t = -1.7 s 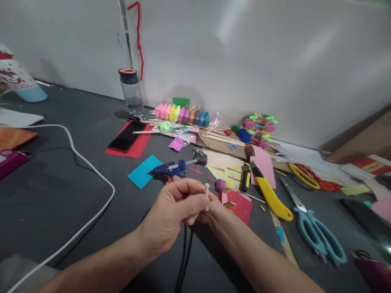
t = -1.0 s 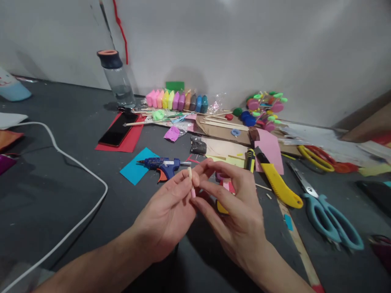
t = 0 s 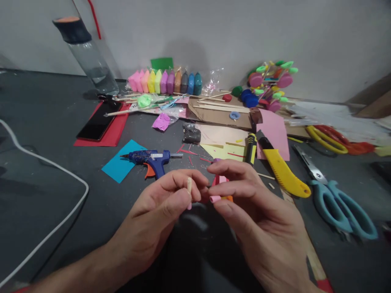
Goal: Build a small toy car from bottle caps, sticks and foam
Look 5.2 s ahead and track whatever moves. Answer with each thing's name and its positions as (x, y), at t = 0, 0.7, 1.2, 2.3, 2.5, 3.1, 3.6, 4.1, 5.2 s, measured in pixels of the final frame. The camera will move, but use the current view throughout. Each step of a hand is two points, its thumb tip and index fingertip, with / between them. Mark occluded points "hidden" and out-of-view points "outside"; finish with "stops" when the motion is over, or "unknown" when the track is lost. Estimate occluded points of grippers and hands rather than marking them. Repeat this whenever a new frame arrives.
short wooden stick with pink tip: (189, 190) (198, 200) (199, 201) (208, 208) (210, 210) (204, 210) (202, 207) (205, 210) (203, 211)
left hand: (193, 184)/(197, 201) (207, 195)/(200, 214) (208, 196)/(200, 213) (211, 206)/(211, 221) (216, 209)/(214, 222) (210, 204)/(207, 222) (208, 200)/(209, 220) (212, 206)/(201, 228) (211, 207)/(200, 229)
right hand: (209, 194)/(206, 194) (207, 200)/(206, 200) (206, 201)/(210, 204) (220, 191)/(220, 193) (216, 190)/(217, 194) (216, 185)/(217, 191) (215, 186)/(217, 189) (210, 186)/(213, 191) (207, 188)/(204, 195)

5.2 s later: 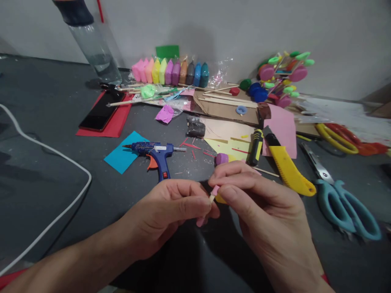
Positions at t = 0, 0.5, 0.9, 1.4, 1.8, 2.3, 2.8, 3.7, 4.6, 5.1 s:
short wooden stick with pink tip: (209, 203) (209, 204) (210, 200) (208, 199) (206, 200) (206, 200) (205, 197) (207, 200) (210, 207) (209, 214)
small pink tube cap: (215, 190) (214, 194) (219, 188) (214, 188) (213, 189) (211, 191) (210, 187) (213, 193) (221, 196) (214, 197)
left hand: (218, 200)/(205, 221) (219, 200)/(205, 222) (214, 193)/(215, 208) (218, 195)/(207, 212) (216, 195)/(206, 211) (215, 195)/(205, 211) (212, 195)/(202, 213) (216, 201)/(202, 217) (222, 193)/(215, 213) (227, 208)/(207, 223)
right hand: (213, 181)/(211, 188) (213, 186)/(213, 192) (220, 180)/(221, 186) (215, 184)/(211, 191) (216, 187)/(209, 193) (219, 191)/(207, 193) (225, 186)/(211, 180) (225, 188)/(212, 188) (221, 186)/(218, 197) (223, 187)/(211, 188)

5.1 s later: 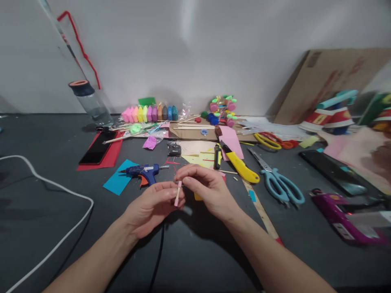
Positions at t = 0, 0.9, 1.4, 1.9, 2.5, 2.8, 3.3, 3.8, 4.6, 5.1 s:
short wooden stick with pink tip: (178, 194) (198, 178) (190, 182) (192, 186) stops
small pink tube cap: (180, 184) (197, 170) (189, 175) (191, 180) hidden hidden hidden hidden (192, 178) (192, 179)
large yellow utility knife: (237, 164) (238, 153) (221, 182) (217, 182) (219, 185) (220, 184) (221, 184) stops
left hand: (185, 187)/(179, 201) (206, 176)/(196, 183) (194, 179)/(190, 186) (195, 178)/(192, 190) (198, 180)/(192, 189) stops
right hand: (182, 176)/(179, 181) (235, 158)/(238, 157) (221, 190)/(212, 182) (219, 185)/(215, 187) (221, 189)/(220, 193) (224, 191)/(218, 190) (224, 192)/(216, 190) unknown

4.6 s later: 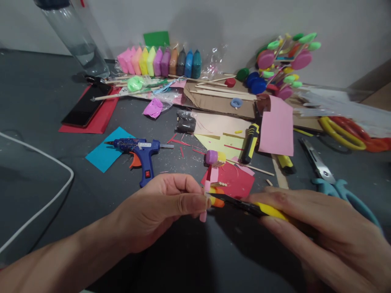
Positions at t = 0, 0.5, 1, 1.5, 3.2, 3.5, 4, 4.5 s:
large yellow utility knife: (266, 210) (267, 210) (271, 211) (271, 209) (274, 212) (268, 216) (267, 214) (271, 214)
left hand: (218, 195)/(200, 210) (220, 197)/(201, 207) (220, 199)/(199, 209) (219, 196)/(200, 208) (222, 203)/(203, 213) stops
right hand: (264, 214)/(273, 230) (270, 212)/(272, 228) (273, 213)/(261, 221) (270, 213)/(257, 214) (277, 214)/(253, 202) (268, 217)/(259, 224) (274, 218)/(264, 220) (275, 215)/(263, 211)

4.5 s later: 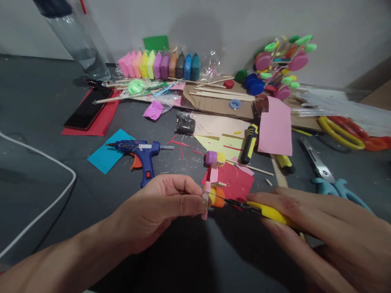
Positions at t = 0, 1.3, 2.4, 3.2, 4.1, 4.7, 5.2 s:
short wooden stick with pink tip: (206, 201) (205, 201) (201, 185) (210, 210) (218, 228) (218, 233) (221, 230)
small pink tube cap: (208, 186) (208, 186) (201, 176) (210, 194) (219, 210) (219, 217) (221, 213)
large yellow utility knife: (269, 212) (266, 212) (278, 184) (298, 155) (306, 181) stops
left hand: (221, 202)/(202, 210) (223, 200)/(202, 208) (205, 184)/(199, 186) (220, 213)/(208, 215) (230, 227)/(212, 238) (234, 234)/(220, 241) (228, 222)/(222, 234)
right hand: (273, 213)/(262, 210) (277, 221)/(251, 207) (265, 188)/(256, 181) (298, 158)/(306, 156) (206, 267)/(222, 201) (206, 243)/(214, 213) (210, 239)/(215, 210)

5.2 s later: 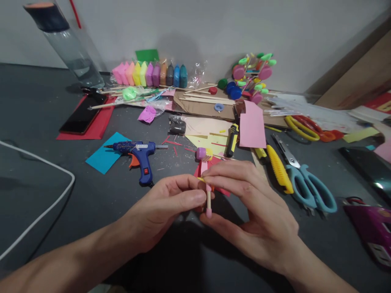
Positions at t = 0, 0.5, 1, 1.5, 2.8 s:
short wooden stick with pink tip: (209, 200) (208, 202) (208, 200) (211, 187) (247, 146)
small pink tube cap: (208, 188) (206, 190) (202, 186) (200, 182) (239, 144)
left hand: (214, 193)/(210, 203) (217, 200)/(209, 210) (211, 184)/(203, 189) (209, 181)/(198, 186) (208, 174)/(208, 178)
right hand: (201, 211)/(204, 186) (199, 216)/(200, 188) (206, 212)/(203, 184) (220, 190)/(215, 193) (256, 151)/(250, 156)

